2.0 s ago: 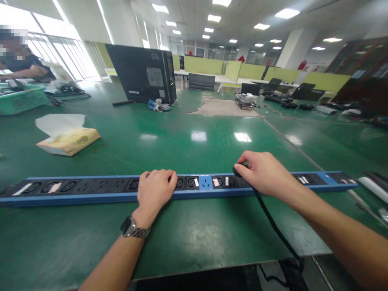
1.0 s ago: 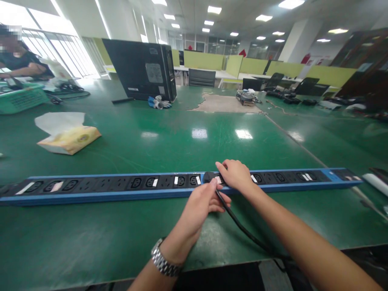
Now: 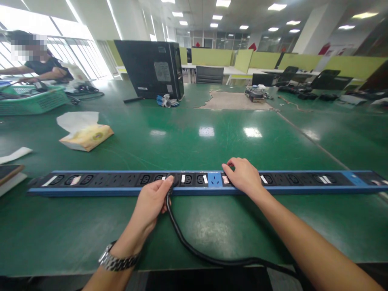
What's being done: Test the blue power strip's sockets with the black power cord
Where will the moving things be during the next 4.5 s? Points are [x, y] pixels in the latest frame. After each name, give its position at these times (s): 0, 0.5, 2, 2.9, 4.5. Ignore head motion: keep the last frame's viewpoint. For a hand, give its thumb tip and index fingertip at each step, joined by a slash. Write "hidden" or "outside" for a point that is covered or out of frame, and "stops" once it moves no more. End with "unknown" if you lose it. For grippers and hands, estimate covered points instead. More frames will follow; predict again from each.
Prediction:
black power cord with plug: [172, 179] [219, 176] [258, 177] [257, 178] [354, 174]
left hand: [173, 175]/[168, 194] [217, 170]/[210, 193] [203, 174]/[202, 168] stops
right hand: [224, 164]/[228, 168] [225, 162]/[229, 167] [266, 177]/[263, 172] [256, 180]/[258, 176] [360, 173]/[362, 172]

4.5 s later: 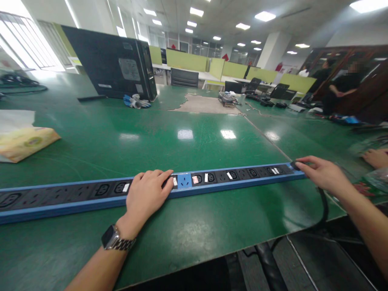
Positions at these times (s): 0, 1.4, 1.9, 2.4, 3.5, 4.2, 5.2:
black power cord with plug: [295, 165] [294, 164] [294, 163] hidden [263, 157] [224, 173] [183, 178]
left hand: [173, 177]/[173, 171] [173, 177]/[173, 171] [173, 177]/[173, 171] [173, 177]/[173, 171] [173, 177]/[173, 171] [173, 178]/[174, 172] [181, 196]/[188, 199]
right hand: [298, 163]/[300, 163] [291, 163]/[292, 165] [293, 165]/[291, 165] unknown

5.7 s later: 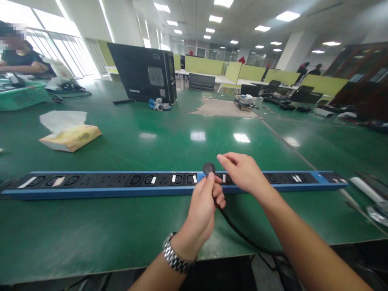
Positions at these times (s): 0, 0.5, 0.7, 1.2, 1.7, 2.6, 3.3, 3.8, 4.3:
black power cord with plug: [209, 170] [200, 176] [204, 177] [205, 177] [158, 171] [201, 179] [204, 177] [227, 165] [245, 178]
left hand: [210, 166]/[215, 178] [203, 177]/[210, 193] [208, 176]/[214, 191] [209, 177]/[213, 194] [155, 163]/[153, 185] [201, 174]/[202, 197] [206, 173]/[208, 194] [232, 171]/[230, 193] [200, 170]/[194, 170]
right hand: [218, 158]/[219, 168] [228, 171]/[229, 172] [229, 171]/[230, 172] [230, 172]/[230, 172] [230, 172]/[230, 174] [230, 172]/[230, 174] [230, 172]/[230, 174] [239, 157]/[234, 163] [246, 170]/[245, 172]

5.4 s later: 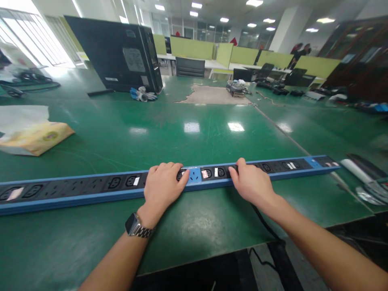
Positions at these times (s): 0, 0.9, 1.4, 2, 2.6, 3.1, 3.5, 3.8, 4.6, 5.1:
black power cord with plug: [235, 170] [281, 165] [288, 162] [311, 160] [312, 161] [309, 160] [281, 164] [282, 163] [238, 170] [233, 168]
right hand: [233, 167]/[238, 168] [279, 159]/[282, 162] [290, 158]/[292, 159] [310, 158]/[312, 160] [308, 159]/[310, 160] [309, 158]/[311, 159] [278, 157]/[284, 163] [279, 159]/[282, 162] [237, 163]/[241, 167] [230, 164]/[236, 164]

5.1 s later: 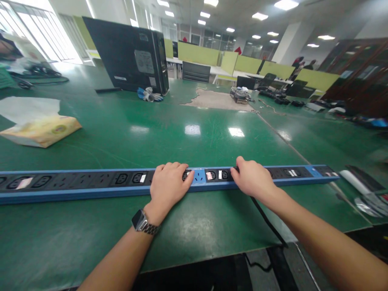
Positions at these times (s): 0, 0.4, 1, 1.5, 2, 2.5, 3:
black power cord with plug: [235, 171] [235, 173] [228, 153] [202, 178] [198, 175] [199, 176] [142, 143]
left hand: [192, 171]/[188, 168] [240, 213]/[239, 207] [235, 157]/[242, 175] [206, 173]/[209, 194] [203, 170]/[202, 193] [204, 172]/[206, 195] [141, 137]/[145, 166]
right hand: [233, 168]/[238, 168] [234, 166]/[241, 171] [245, 162]/[248, 169] stops

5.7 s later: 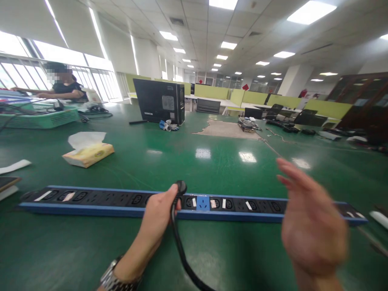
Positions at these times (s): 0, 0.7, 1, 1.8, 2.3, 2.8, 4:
black power cord with plug: [181, 188] [205, 204] [228, 176] [244, 203] [244, 204] [242, 204] [260, 194]
left hand: [180, 188]/[181, 212] [200, 190]/[193, 209] [189, 190]/[185, 197] stops

